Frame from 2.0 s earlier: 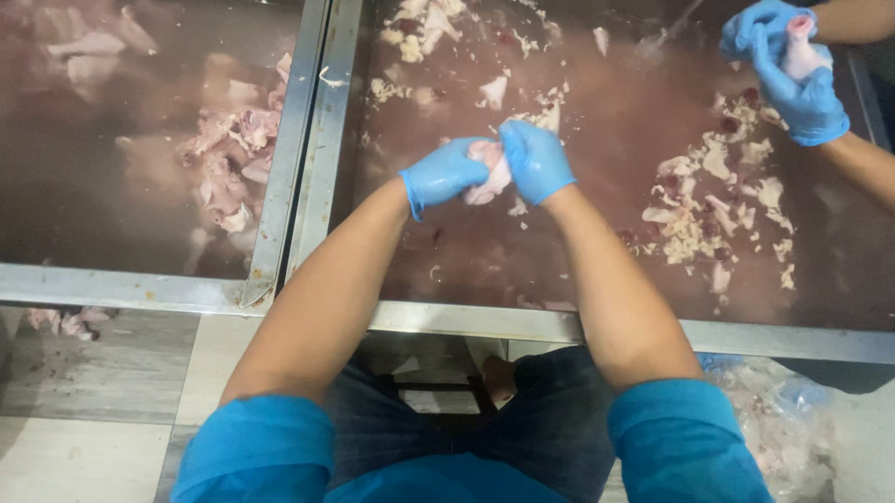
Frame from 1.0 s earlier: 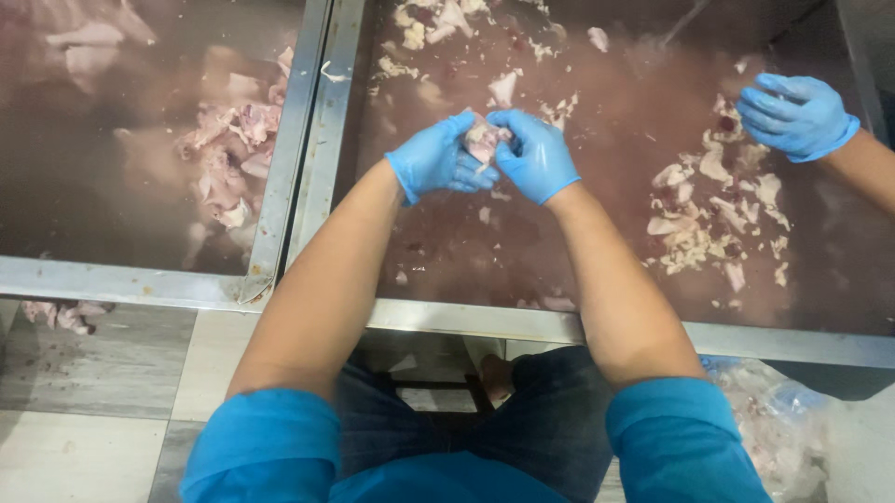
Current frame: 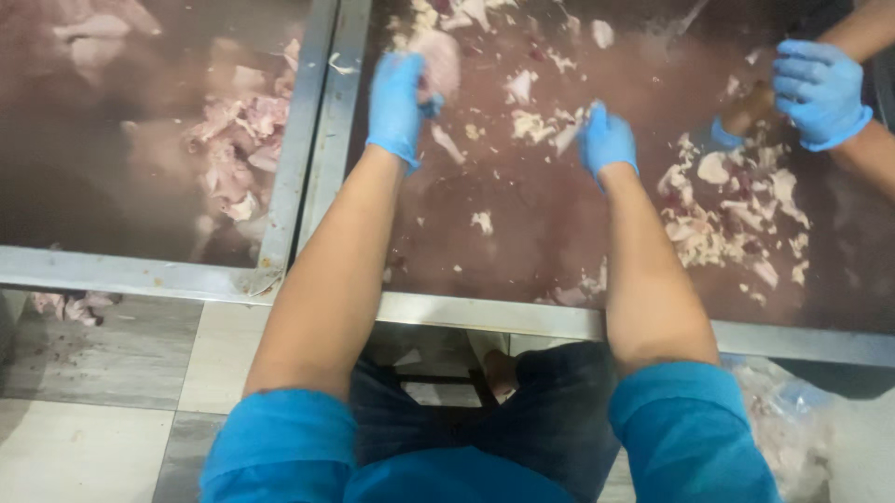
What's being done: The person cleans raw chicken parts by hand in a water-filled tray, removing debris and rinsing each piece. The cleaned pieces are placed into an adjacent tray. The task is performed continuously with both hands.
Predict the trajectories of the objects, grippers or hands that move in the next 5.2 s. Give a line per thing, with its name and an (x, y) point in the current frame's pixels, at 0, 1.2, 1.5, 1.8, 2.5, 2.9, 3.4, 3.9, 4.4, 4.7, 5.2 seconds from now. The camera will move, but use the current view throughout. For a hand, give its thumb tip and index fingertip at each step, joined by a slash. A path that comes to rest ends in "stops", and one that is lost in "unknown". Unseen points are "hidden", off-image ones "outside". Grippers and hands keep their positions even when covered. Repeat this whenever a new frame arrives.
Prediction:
pale skin-on chicken piece: hidden hidden hidden hidden (519, 136) (530, 105) (530, 130) (405, 47) hidden hidden hidden
left hand: (412, 61)/(417, 68) (460, 93)/(453, 71) (465, 103)/(459, 88) (464, 107)/(457, 97) (516, 150)/(523, 140) (516, 103)/(522, 89) (533, 140)/(541, 115) (430, 80)/(424, 76) (327, 35)/(309, 22) (361, 35)/(359, 20) (390, 41)/(397, 33)
right hand: (588, 111)/(580, 129) (486, 277)/(488, 274) (484, 283)/(483, 279) (487, 277)/(480, 272) (525, 127)/(519, 111) (550, 109)/(542, 99) (557, 106)/(545, 127) (579, 201)/(577, 198) (510, 252)/(517, 250) (508, 267)/(512, 264) (512, 267)/(510, 261)

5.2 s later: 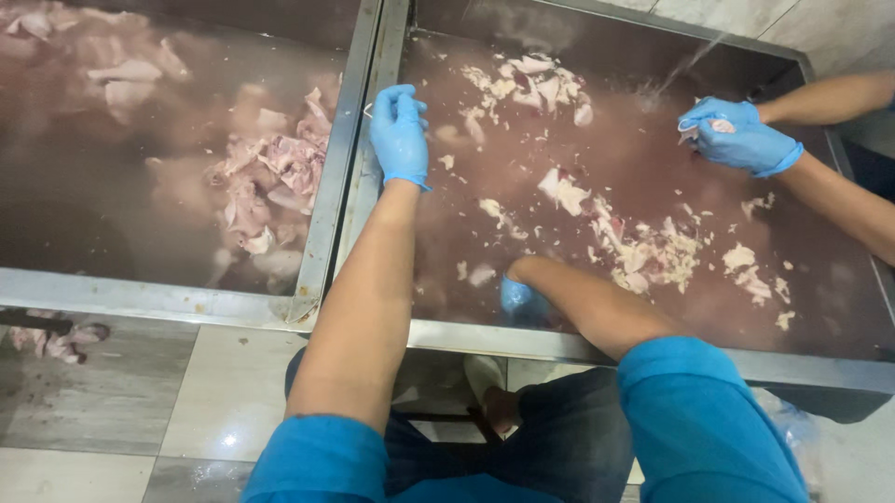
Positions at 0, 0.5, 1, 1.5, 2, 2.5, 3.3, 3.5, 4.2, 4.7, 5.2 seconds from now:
oblong raw chicken piece: hidden (511, 299) (518, 162) (506, 199) (493, 168) (485, 169) (337, 93) (311, 97) hidden hidden hidden
raw chicken drumstick: hidden hidden hidden hidden hidden hidden hidden hidden (511, 162) (505, 193) (497, 174)
left hand: (407, 96)/(412, 89) (422, 100)/(428, 97) (533, 176)/(533, 173) (516, 159)/(521, 172) (491, 137)/(503, 150) (491, 150)/(479, 145) (315, 118)/(338, 92) (331, 107)/(340, 90) (489, 141)/(501, 158) (510, 151)/(526, 197) (498, 140)/(523, 168)
right hand: (504, 302)/(502, 297) (495, 293)/(481, 287) (538, 161)/(535, 139) (520, 164)/(519, 164) (530, 216)/(529, 228) (510, 167)/(507, 187) (469, 277)/(471, 274) (472, 303)/(472, 300) (514, 174)/(507, 150) (510, 180)/(516, 162) (544, 194)/(543, 198)

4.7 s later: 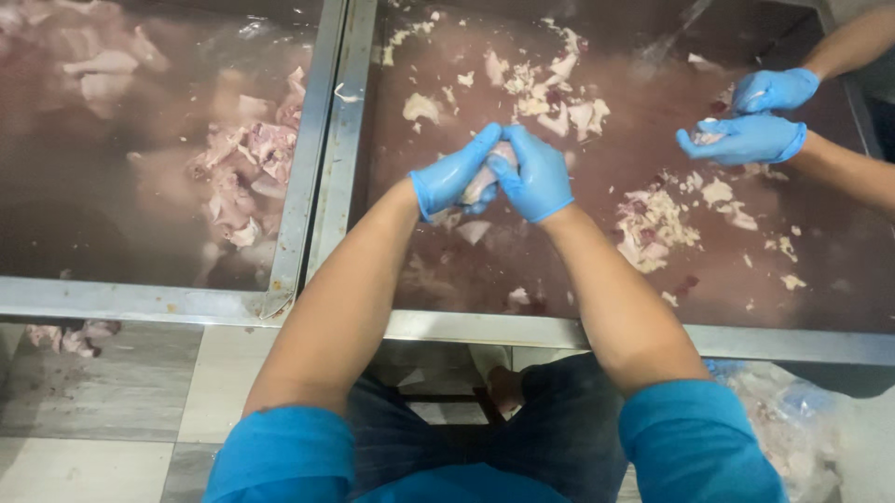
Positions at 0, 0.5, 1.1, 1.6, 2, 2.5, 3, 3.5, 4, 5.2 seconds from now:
raw chicken drumstick: (489, 170) (480, 151) (485, 174) (492, 147) (489, 138) (500, 155) (507, 154) (495, 144) stops
left hand: (491, 124)/(514, 173) (477, 113)/(509, 142) (492, 180)/(495, 184) (479, 136)/(487, 155) (485, 147)/(484, 167) (488, 137)/(486, 160) (503, 133)/(526, 140) (503, 162)/(512, 162) (503, 165)/(501, 180) (492, 179)/(487, 162)
right hand: (494, 156)/(500, 135) (545, 165)/(546, 169) (500, 140)/(507, 145) (547, 155)/(542, 167) (491, 148)/(502, 158) (533, 136)/(541, 126) (505, 146)/(512, 129) (507, 147)/(506, 117) (513, 146)/(513, 138) (499, 152)/(515, 144)

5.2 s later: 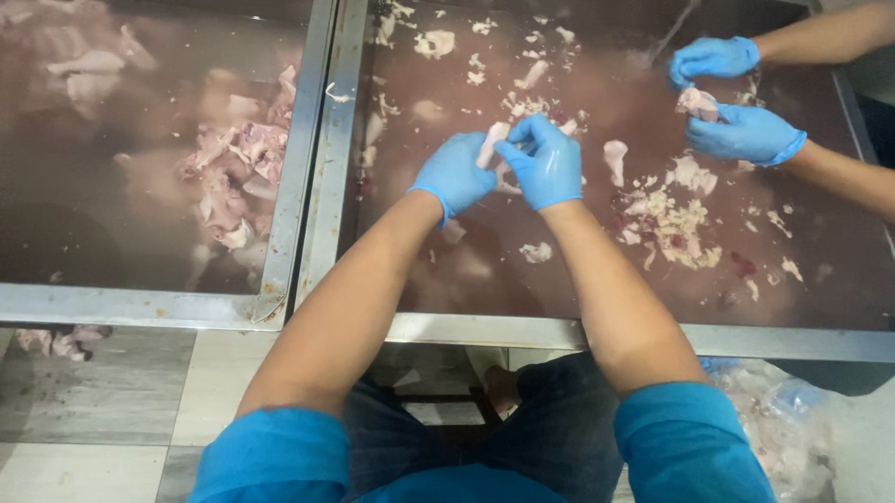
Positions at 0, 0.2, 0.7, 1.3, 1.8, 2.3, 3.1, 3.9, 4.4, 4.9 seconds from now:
raw chicken drumstick: (492, 145) (494, 145) (491, 146) (491, 142) (490, 146) (490, 141) (499, 131) (501, 142) (476, 154) (490, 157)
left hand: (492, 174)/(487, 157) (495, 172)/(489, 156) (493, 168)/(488, 154) (494, 169)/(491, 155) (490, 172)/(489, 160) (488, 167)/(483, 150) (477, 154)/(481, 139) (495, 164)/(495, 147) (481, 153)/(494, 160) (495, 158)/(490, 169)
right hand: (499, 147)/(515, 139) (506, 139)/(519, 131) (505, 133)/(513, 138) (506, 139)/(511, 122) (506, 134)/(513, 139) (521, 130)/(524, 121) (517, 123)/(524, 130) (540, 126)/(543, 126) (549, 148)/(526, 158) (500, 137)/(496, 137)

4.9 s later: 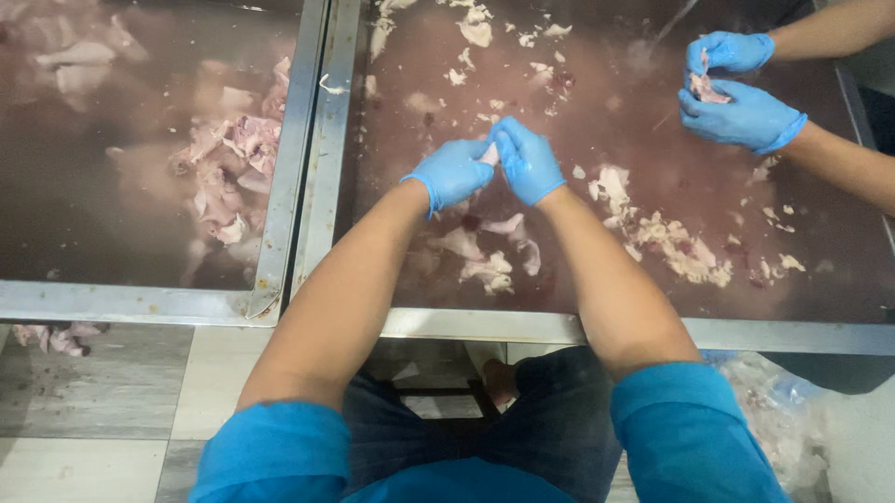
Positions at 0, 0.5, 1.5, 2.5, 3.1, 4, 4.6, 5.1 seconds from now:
raw chicken drumstick: (488, 155) (480, 139) (486, 161) (463, 153) (477, 132) (389, 58) hidden hidden
left hand: (494, 157)/(489, 167) (482, 151)/(481, 155) (499, 163)/(481, 181) (472, 124)/(480, 146) (483, 130)/(472, 120) (345, 63)/(378, 67) (312, 62)/(337, 48) (398, 68)/(415, 75)
right hand: (498, 135)/(495, 135) (497, 144)/(498, 130) (496, 169)/(488, 148) (515, 140)/(501, 132) (496, 134)/(492, 165) (512, 179)/(506, 183) (483, 293)/(484, 288) (434, 273)/(427, 262)

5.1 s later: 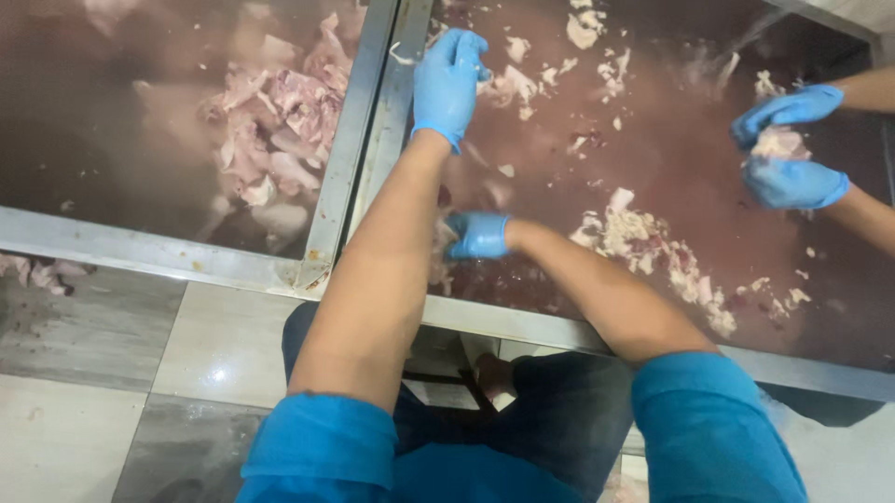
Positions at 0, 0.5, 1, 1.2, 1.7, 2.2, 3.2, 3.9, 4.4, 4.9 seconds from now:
large chicken piece with loose skin: hidden (559, 133) (514, 135) (532, 147) (533, 155) (550, 155) (513, 136) (518, 168) (516, 143) (496, 148)
left hand: (469, 43)/(482, 53) (552, 139)/(531, 138) (518, 110)/(531, 113) (530, 121)/(538, 122) (525, 130)/(545, 125) (552, 178)/(548, 162) (504, 87)/(499, 83) (531, 126)/(535, 140) (531, 106)/(533, 110) (517, 105)/(523, 120)
right hand: (456, 259)/(448, 247) (560, 148)/(553, 134) (535, 156)/(543, 133) (542, 153)/(556, 121) (549, 145)/(553, 132) (561, 136)/(559, 127) (525, 167)/(514, 138) (552, 139)/(535, 148) (545, 142)/(539, 156) (562, 144)/(551, 150)

